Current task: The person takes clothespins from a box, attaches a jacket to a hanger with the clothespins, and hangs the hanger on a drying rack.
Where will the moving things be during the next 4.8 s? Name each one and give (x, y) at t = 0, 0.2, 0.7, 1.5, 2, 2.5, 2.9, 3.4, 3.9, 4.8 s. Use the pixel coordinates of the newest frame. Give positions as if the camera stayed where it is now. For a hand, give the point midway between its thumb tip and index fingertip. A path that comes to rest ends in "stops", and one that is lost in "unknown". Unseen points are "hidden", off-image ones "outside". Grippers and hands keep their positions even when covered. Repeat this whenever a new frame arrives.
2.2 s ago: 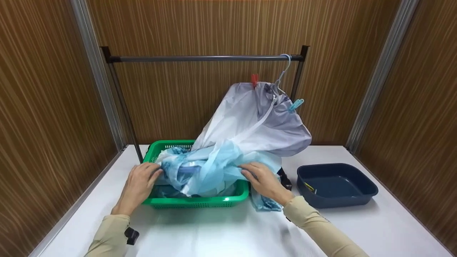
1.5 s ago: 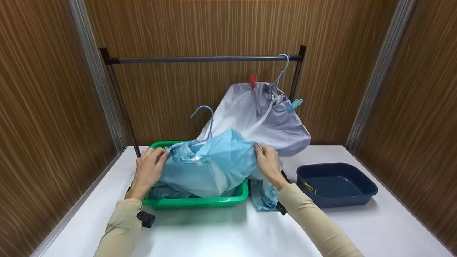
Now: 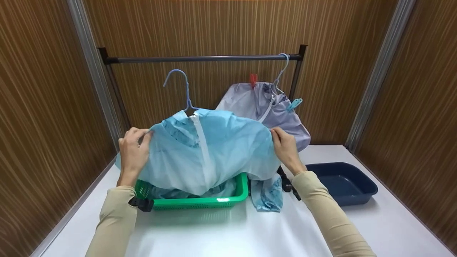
light blue jacket: (206, 153) (208, 154) (208, 157) (211, 159) stops
blue clothes hanger: (189, 107) (194, 107) (203, 113) (211, 117) (210, 119) (208, 121) (205, 121) stops
left hand: (157, 131) (161, 132) (168, 133) (168, 141) (168, 145) (167, 146) (164, 147) stops
right hand: (273, 130) (277, 126) (253, 128) (259, 133) (257, 136) (264, 136) (284, 136) (318, 147) (310, 179) (312, 181)

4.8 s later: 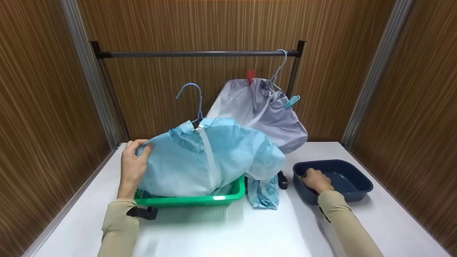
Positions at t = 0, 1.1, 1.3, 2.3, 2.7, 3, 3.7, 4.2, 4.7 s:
yellow clothespin: hidden (306, 172) (305, 173) (305, 162) (308, 153) (297, 149) (271, 143) (250, 138) (228, 132)
right hand: (308, 179) (313, 169) (313, 169) (312, 159) (316, 147) (305, 143) (278, 137) (258, 133) (237, 129)

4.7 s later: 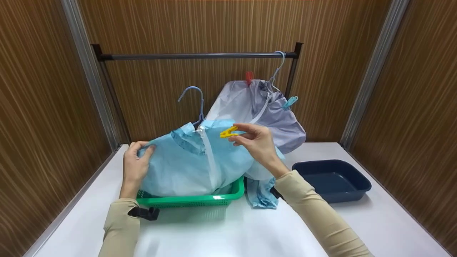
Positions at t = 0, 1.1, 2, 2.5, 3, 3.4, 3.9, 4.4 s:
blue clothes hanger: (201, 119) (204, 117) (206, 117) (207, 117) stops
yellow clothespin: (228, 133) (196, 127) (179, 127) (178, 129) stops
right hand: (237, 129) (200, 123) (183, 123) (181, 124) (181, 128) (183, 132) (182, 128) (186, 131)

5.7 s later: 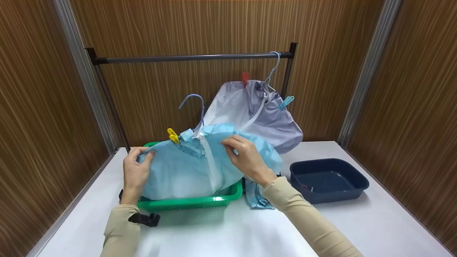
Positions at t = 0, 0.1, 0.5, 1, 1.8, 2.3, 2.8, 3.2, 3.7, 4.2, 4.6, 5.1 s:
right hand: (226, 144) (229, 145) (246, 152) (260, 158) (294, 167) (304, 176) (306, 180) (305, 180) (308, 181) (308, 174) (308, 173) (307, 170)

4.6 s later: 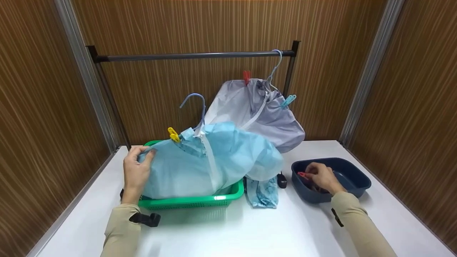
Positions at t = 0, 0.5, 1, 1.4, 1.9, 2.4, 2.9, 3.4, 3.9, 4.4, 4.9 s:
red clothespin: (303, 176) (304, 174) (311, 171) (310, 171) (311, 166) (310, 161) (313, 156) (311, 145) (301, 140) (274, 134) (250, 125)
right hand: (310, 172) (309, 169) (312, 167) (313, 164) (314, 157) (314, 154) (319, 148) (320, 138) (311, 132) (283, 127) (258, 118)

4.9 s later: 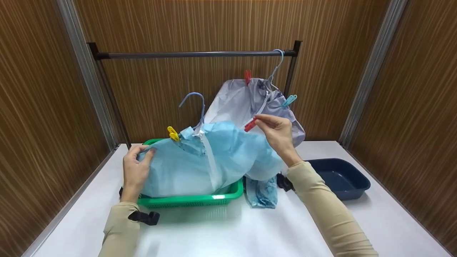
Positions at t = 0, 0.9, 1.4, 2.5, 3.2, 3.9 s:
light blue jacket: (208, 160) (208, 160) (208, 161) (207, 160) (209, 159) (214, 143)
blue clothes hanger: (201, 124) (202, 123) (203, 124) (202, 119) (206, 118) (229, 96)
yellow clothespin: (173, 134) (173, 133) (173, 134) (172, 129) (176, 129) (198, 98)
red clothespin: (251, 125) (233, 127) (234, 129) (235, 125) (239, 125) (259, 112)
right hand: (259, 118) (238, 119) (236, 123) (258, 137) (260, 139) (277, 129)

